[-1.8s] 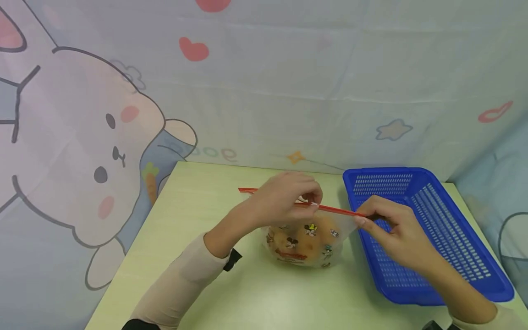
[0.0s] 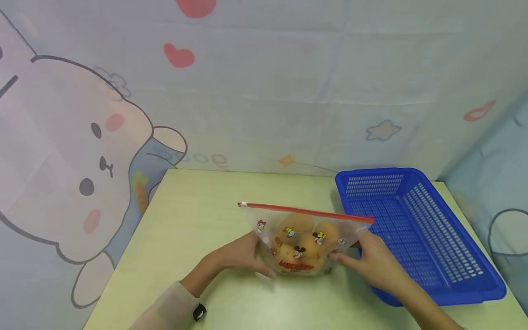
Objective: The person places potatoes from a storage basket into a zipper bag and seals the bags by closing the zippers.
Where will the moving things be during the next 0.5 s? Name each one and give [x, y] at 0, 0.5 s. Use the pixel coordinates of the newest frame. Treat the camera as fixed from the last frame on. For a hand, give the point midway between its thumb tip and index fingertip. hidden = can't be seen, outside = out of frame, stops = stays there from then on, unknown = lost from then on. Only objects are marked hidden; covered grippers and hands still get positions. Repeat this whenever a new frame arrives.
clear cartoon-print zipper bag of potatoes: [302, 239] [286, 230]
left hand: [277, 241] [260, 235]
right hand: [327, 235] [315, 240]

